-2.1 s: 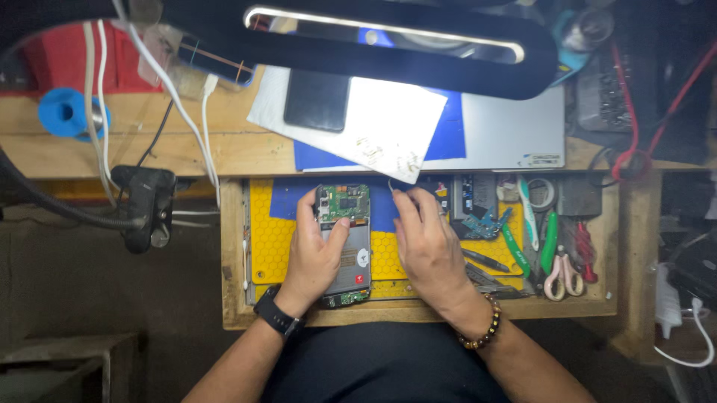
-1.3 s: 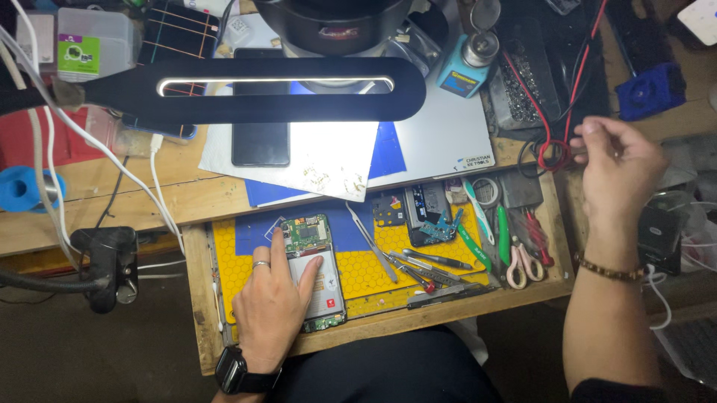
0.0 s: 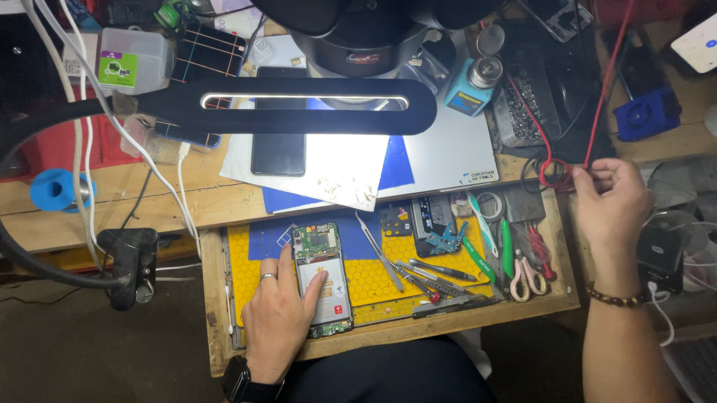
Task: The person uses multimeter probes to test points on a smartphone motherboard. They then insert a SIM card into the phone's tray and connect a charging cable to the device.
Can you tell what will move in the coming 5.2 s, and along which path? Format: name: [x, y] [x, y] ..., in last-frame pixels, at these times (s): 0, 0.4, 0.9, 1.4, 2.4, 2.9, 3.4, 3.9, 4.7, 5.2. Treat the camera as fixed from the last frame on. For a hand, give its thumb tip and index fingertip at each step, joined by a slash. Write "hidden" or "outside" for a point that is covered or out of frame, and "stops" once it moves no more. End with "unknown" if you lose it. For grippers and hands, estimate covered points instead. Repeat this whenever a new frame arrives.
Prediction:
red multimeter probe: hidden hidden hidden [574, 186] [558, 286] [558, 292] [432, 282] [359, 276] [364, 268] [346, 265]
black multimeter probe: hidden hidden hidden hidden [536, 305] [563, 296] [453, 317] [344, 347] [268, 292] [253, 270]
left hand: [323, 276]/[285, 247] [327, 278]/[292, 248] [327, 277]/[290, 249] [327, 278]/[290, 249] [532, 364]/[535, 311] [555, 321]/[551, 297] outside/[581, 402] [373, 368]/[388, 358] [287, 282]/[273, 267] [280, 266]/[265, 258]
right hand: [578, 171]/[593, 168] [573, 180]/[581, 166] [561, 185]/[580, 173] [569, 187]/[576, 186] [602, 214]/[588, 199] [564, 281]/[536, 243] [433, 317]/[429, 293] [362, 317]/[356, 290] [345, 268]/[341, 254] [321, 264]/[320, 253]

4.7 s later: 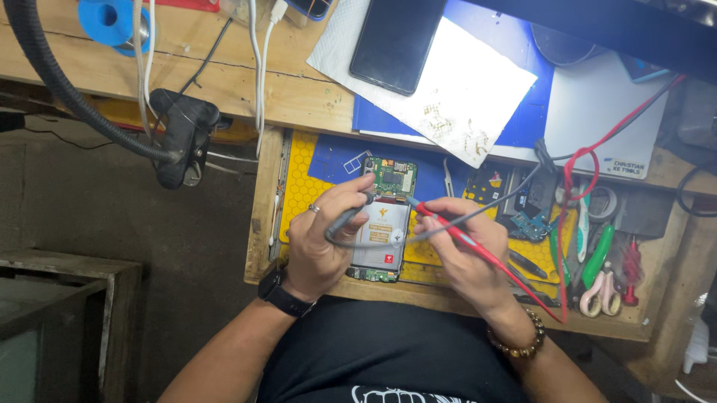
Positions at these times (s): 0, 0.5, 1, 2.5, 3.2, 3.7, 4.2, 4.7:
red multimeter probe: [450, 229] [436, 219] stops
black multimeter probe: [347, 217] [328, 186] [331, 186] [339, 200] stops
left hand: [370, 214]/[363, 193] [357, 192]/[346, 178] [360, 192]/[352, 177] [363, 200]/[356, 182] stops
right hand: [429, 221]/[429, 205] [405, 207]/[410, 195] stops

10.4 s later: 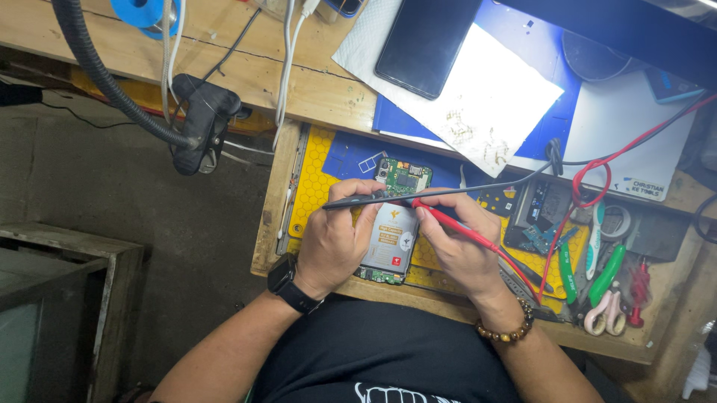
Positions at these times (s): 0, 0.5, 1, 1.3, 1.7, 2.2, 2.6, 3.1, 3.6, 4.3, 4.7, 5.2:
red multimeter probe: [450, 222] [453, 222] [462, 224] [433, 240] [405, 208] [407, 200] [404, 196] [408, 226] [425, 248] [447, 231] [440, 236] [432, 237]
right hand: [419, 209]/[423, 198] [421, 210]/[424, 197] [430, 209]/[430, 201] [413, 218]/[412, 202] [397, 206]/[398, 189] [392, 198]/[394, 192] [391, 201]/[397, 191] [394, 224]/[388, 199] [408, 227]/[403, 216] [423, 214]/[423, 205] [414, 219]/[420, 208] [407, 221]/[410, 209]

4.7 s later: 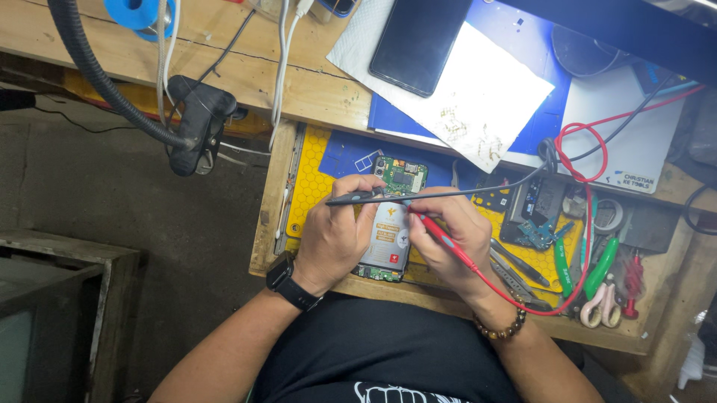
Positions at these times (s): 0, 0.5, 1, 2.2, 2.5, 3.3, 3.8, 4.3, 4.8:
red multimeter probe: [437, 232] [429, 233] [426, 233] [426, 234] [443, 224] [440, 219] [442, 220] [444, 220] [448, 221]

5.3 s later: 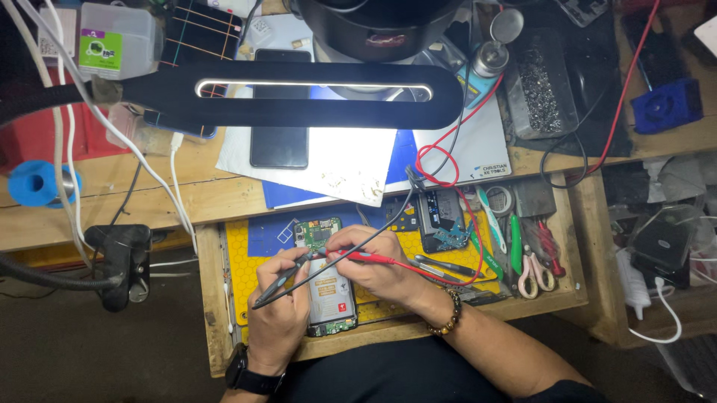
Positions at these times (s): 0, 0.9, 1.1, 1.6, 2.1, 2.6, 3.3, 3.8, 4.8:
red multimeter probe: [365, 257] [367, 257] [367, 257] [361, 254] [350, 244] stops
left hand: [308, 267]/[289, 262] [309, 268]/[293, 264] [310, 267]/[292, 263] [299, 268]/[283, 263] [288, 270]/[271, 266] stops
right hand: [335, 259]/[331, 251] [336, 257]/[332, 249] [336, 257]/[332, 249] [331, 257]/[329, 247] [320, 251]/[318, 243] stops

